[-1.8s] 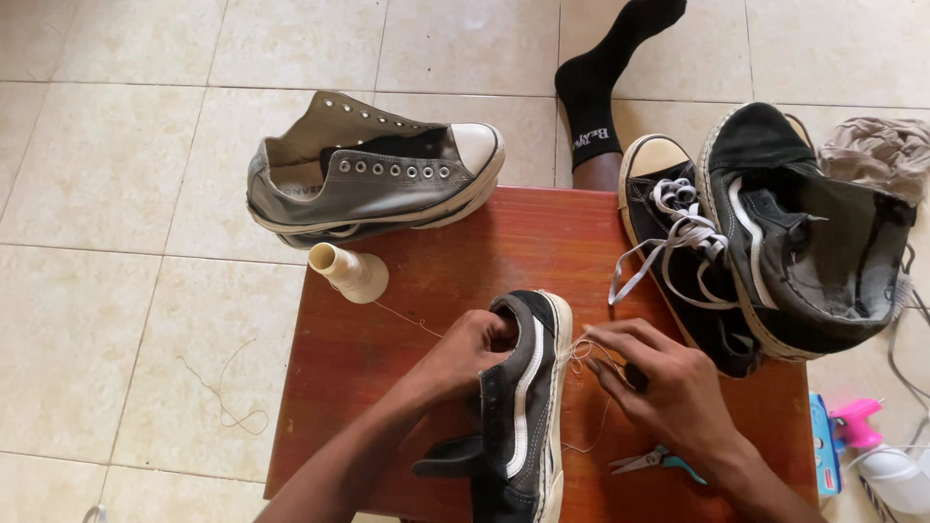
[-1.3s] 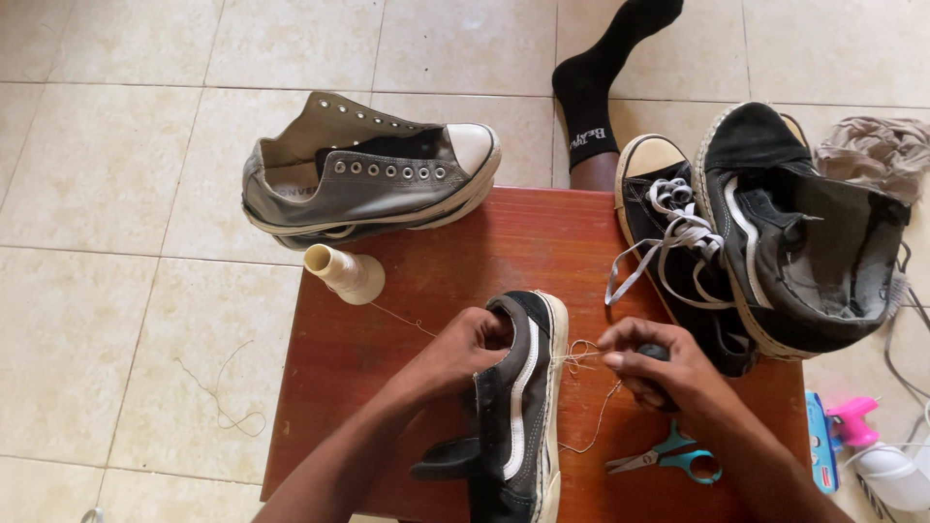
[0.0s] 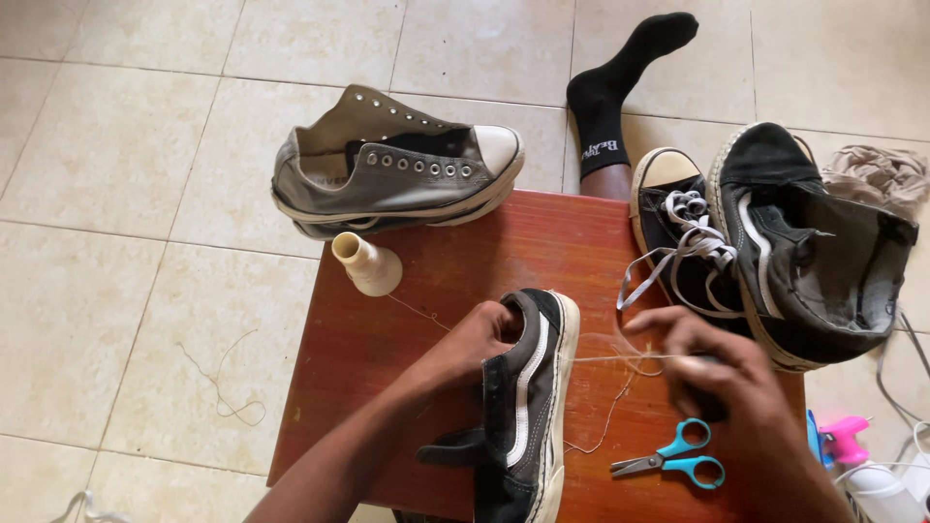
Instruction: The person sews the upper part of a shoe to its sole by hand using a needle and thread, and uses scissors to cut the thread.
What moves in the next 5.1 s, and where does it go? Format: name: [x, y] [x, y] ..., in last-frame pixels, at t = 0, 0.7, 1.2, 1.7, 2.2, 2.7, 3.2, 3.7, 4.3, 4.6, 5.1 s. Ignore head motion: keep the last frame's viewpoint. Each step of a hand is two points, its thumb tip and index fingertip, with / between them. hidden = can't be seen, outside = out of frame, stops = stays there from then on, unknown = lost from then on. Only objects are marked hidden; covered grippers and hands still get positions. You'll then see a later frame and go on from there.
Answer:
black sneaker with white side stripe: [523, 407] [520, 404] [521, 402] [521, 402] [519, 403] [519, 403] [518, 403] [518, 402] [524, 402] [513, 405] [573, 425]
black-handled sewing awl: [700, 366] [874, 384] [703, 353] [636, 370] [675, 371] [800, 393] [667, 372] [646, 379] [806, 396] [811, 407] [773, 413]
cream sewing thread strand: [613, 357] [622, 361] [615, 358] [591, 346] [596, 349] [626, 344] [597, 384] [586, 353] [641, 367] [639, 372] [668, 389]
left hand: [540, 350]/[528, 360] [538, 352]/[528, 358] [536, 353]/[522, 359] [531, 354]/[515, 357] [536, 354]/[530, 360] [540, 351]/[523, 358] [542, 351]/[532, 359] [540, 355]/[535, 358] [511, 344]/[469, 343] [443, 317]/[428, 331] [494, 325]/[477, 307]
right hand: [674, 369]/[688, 389] [834, 370]/[833, 394] [674, 358]/[677, 305] [600, 362]/[602, 349] [625, 359]/[635, 372] [822, 397]/[813, 395] [624, 355]/[629, 343] [593, 379]/[600, 381] [761, 381]/[757, 387] [763, 394]/[755, 398] [709, 392]/[716, 401]

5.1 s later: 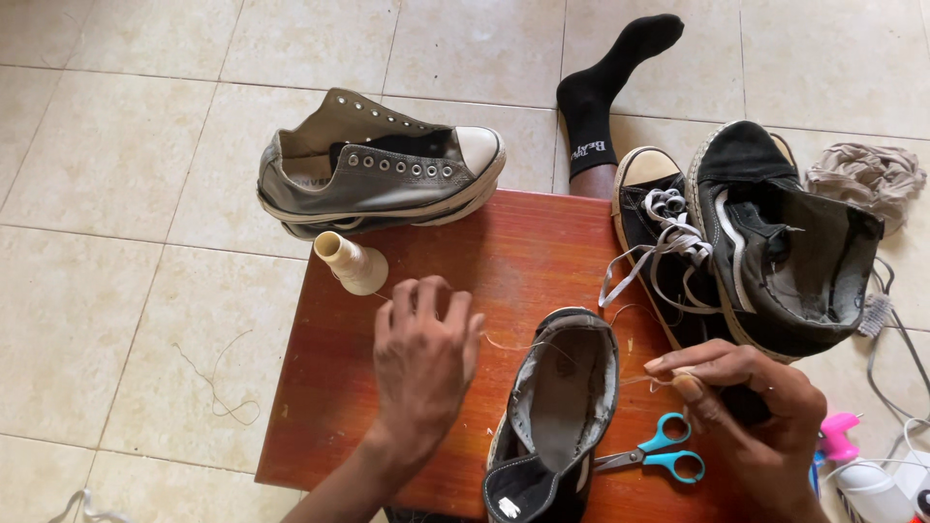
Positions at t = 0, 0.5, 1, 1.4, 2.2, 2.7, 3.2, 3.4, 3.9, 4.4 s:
black sneaker with white side stripe: [549, 415] [573, 423] [512, 401] [509, 398] [511, 396] [513, 396] [516, 398] [516, 398] [516, 403] [520, 412]
black-handled sewing awl: [741, 402] [758, 409] [798, 407] [783, 400] [748, 378] [616, 389] [613, 387] [610, 386] [585, 360] [596, 363]
cream sewing thread strand: [635, 378] [643, 379] [630, 373] [626, 366] [620, 352] [619, 316] stops
left hand: [478, 320]/[462, 302] [581, 388]/[588, 368] [535, 370]/[541, 347] [535, 355]/[524, 358] [534, 356]/[517, 363] [543, 356]/[531, 359] [541, 367]/[535, 361] [539, 367]/[530, 363] [541, 384]/[548, 359] [549, 382]/[538, 362]
right hand: [681, 382]/[688, 391] [698, 385]/[697, 395] [756, 394]/[748, 391] [741, 390]/[734, 389] [695, 353]/[701, 377] [584, 380]/[573, 354] [580, 375]/[569, 354] [580, 374]/[569, 355] [565, 370]/[582, 359] [554, 363]/[567, 351]

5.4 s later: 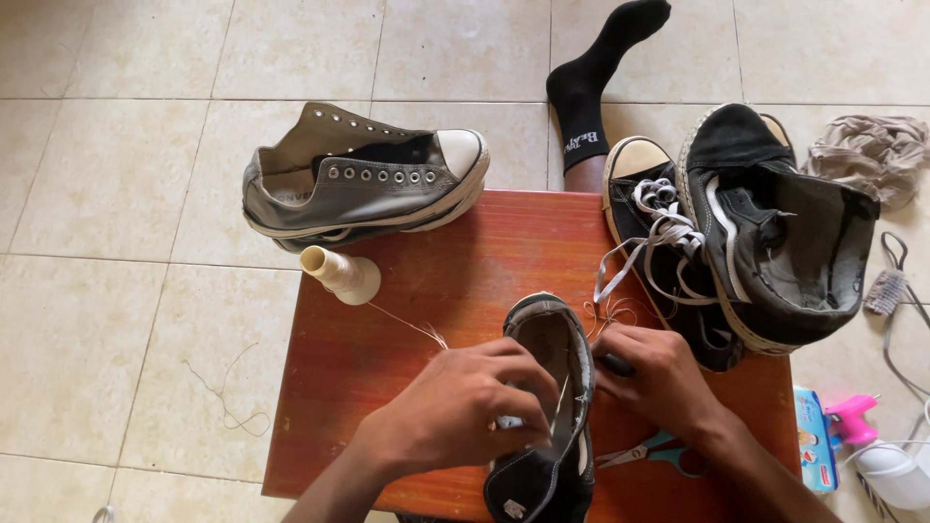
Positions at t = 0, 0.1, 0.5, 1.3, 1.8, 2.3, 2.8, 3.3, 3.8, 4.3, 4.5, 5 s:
black sneaker with white side stripe: [552, 410] [558, 412] [543, 411] [545, 409] [547, 408] [527, 406] [517, 401] [518, 403] [512, 403] [517, 402] [512, 402] [509, 403]
black-handled sewing awl: [613, 363] [617, 364] [618, 367] [614, 372] [613, 373] [646, 368] [634, 384] [603, 364] [623, 369] [604, 371] [632, 404] [649, 372]
cream sewing thread strand: [436, 338] [433, 354] [610, 321] [610, 321] [610, 322] [596, 338] [586, 338] [577, 333] [564, 335] [561, 342] [569, 357] [576, 353]
left hand: [554, 433]/[537, 440] [562, 455]/[558, 446] [550, 357]/[557, 350] [544, 365]/[544, 355] [540, 365]/[557, 348] [521, 357]/[517, 352] [524, 348]/[520, 351] [510, 350]/[521, 348] [522, 346]/[530, 340] [515, 344]/[524, 347] [530, 347]/[537, 337] [518, 346]/[489, 351]
right hand: [585, 363]/[600, 363] [583, 365]/[596, 363] [589, 367]/[579, 360] [585, 367]/[580, 363] [582, 368]/[582, 357] [594, 365]/[641, 368] [580, 413]/[604, 375] [563, 358]/[566, 354] [572, 363]/[576, 352] [561, 364]/[571, 376] [601, 376]/[605, 392] [623, 356]/[623, 364]

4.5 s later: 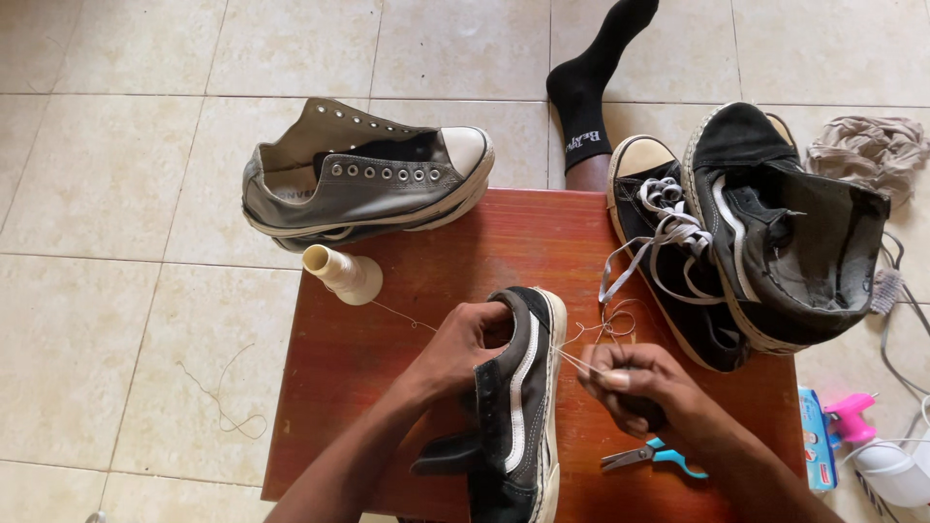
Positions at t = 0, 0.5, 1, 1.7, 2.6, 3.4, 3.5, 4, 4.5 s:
black sneaker with white side stripe: [517, 404] [514, 404] [501, 403] [495, 400] stops
black-handled sewing awl: [639, 405] [657, 373] [652, 355] [678, 372] [718, 390] [650, 356] [696, 363] [852, 361] [670, 343]
cream sewing thread strand: [577, 359] [584, 354] [580, 345] [576, 354] [595, 349] [579, 353] [581, 356] [597, 331] [589, 354]
left hand: [535, 348]/[542, 337] [522, 347]/[493, 352] [519, 343]/[500, 353] [511, 332]/[501, 341] [513, 340]/[491, 347] stops
right hand: [608, 377]/[612, 393] [630, 357]/[630, 366] [611, 354]/[612, 360] [626, 369]/[639, 379] [667, 409]/[697, 404] [599, 370]/[611, 372] [647, 373]/[671, 379] [895, 349]/[890, 352] [624, 327]/[627, 310]

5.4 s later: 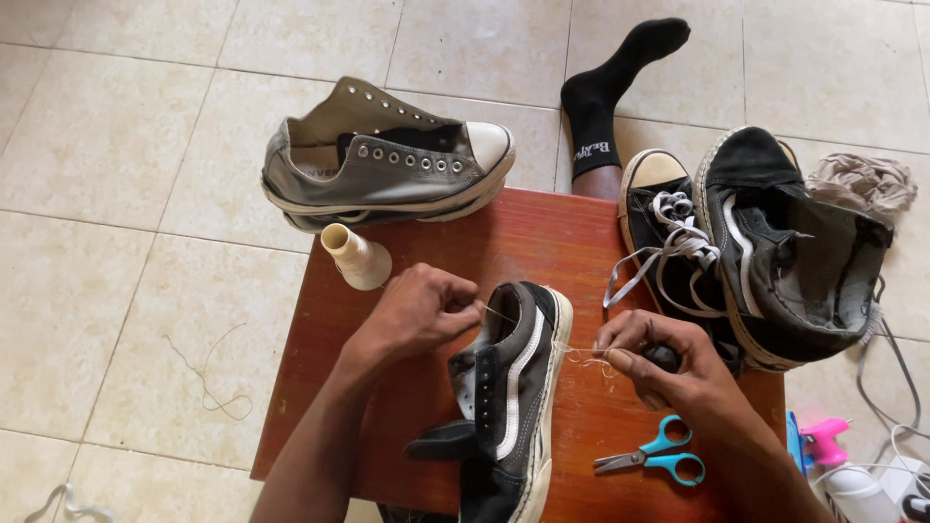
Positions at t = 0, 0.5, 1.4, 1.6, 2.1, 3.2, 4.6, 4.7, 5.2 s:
black sneaker with white side stripe: [511, 401] [529, 409] [533, 407] [529, 406] [527, 405] [514, 401] [545, 406] stops
black-handled sewing awl: [660, 359] [659, 369] [661, 370] [669, 363] [670, 355] [649, 340] [624, 368] [620, 362] [615, 346]
cream sewing thread strand: [584, 354] [588, 370] [590, 365] [593, 363] [608, 365] [605, 361] [438, 304] stops
left hand: [471, 308]/[438, 312] [496, 276]/[485, 289] [567, 390]/[551, 350] [550, 360]/[525, 357] [525, 354]/[517, 363] [517, 341]/[506, 358] [560, 351]/[535, 341] [567, 361]/[560, 343] [558, 369]/[548, 327]
right hand: [610, 354]/[617, 369] [608, 366]/[612, 380] [609, 369]/[609, 379] [619, 357]/[625, 372] [622, 347]/[624, 361] [620, 330]/[619, 301] [595, 368]/[594, 358] [596, 362]/[594, 354] [589, 353]/[588, 348]

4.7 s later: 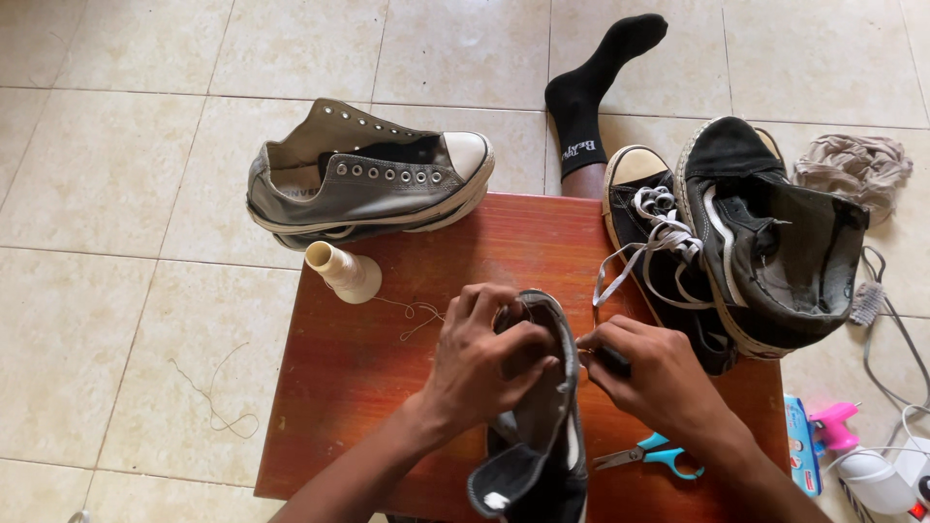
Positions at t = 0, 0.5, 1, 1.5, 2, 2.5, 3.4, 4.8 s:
black-handled sewing awl: [610, 359] [605, 343] [596, 336] [602, 339] [595, 343] [593, 343] [589, 351] [599, 350]
cream sewing thread strand: [418, 314] [418, 314] [418, 314] [418, 314] [403, 342] [426, 339] [417, 334] [556, 343]
left hand: [555, 361]/[547, 343] [551, 370]/[538, 328] [548, 369]/[541, 324] [520, 375]/[525, 364] [547, 380]/[550, 373] [541, 347]/[530, 349] [522, 362]/[526, 342] [508, 351]/[510, 342]
right hand: [587, 360]/[584, 353] [580, 351]/[579, 347] [569, 347]/[577, 343] [575, 348]/[584, 349] [562, 353]/[569, 354] [560, 353]/[569, 354] [565, 353]/[583, 349] [553, 354]/[564, 363]

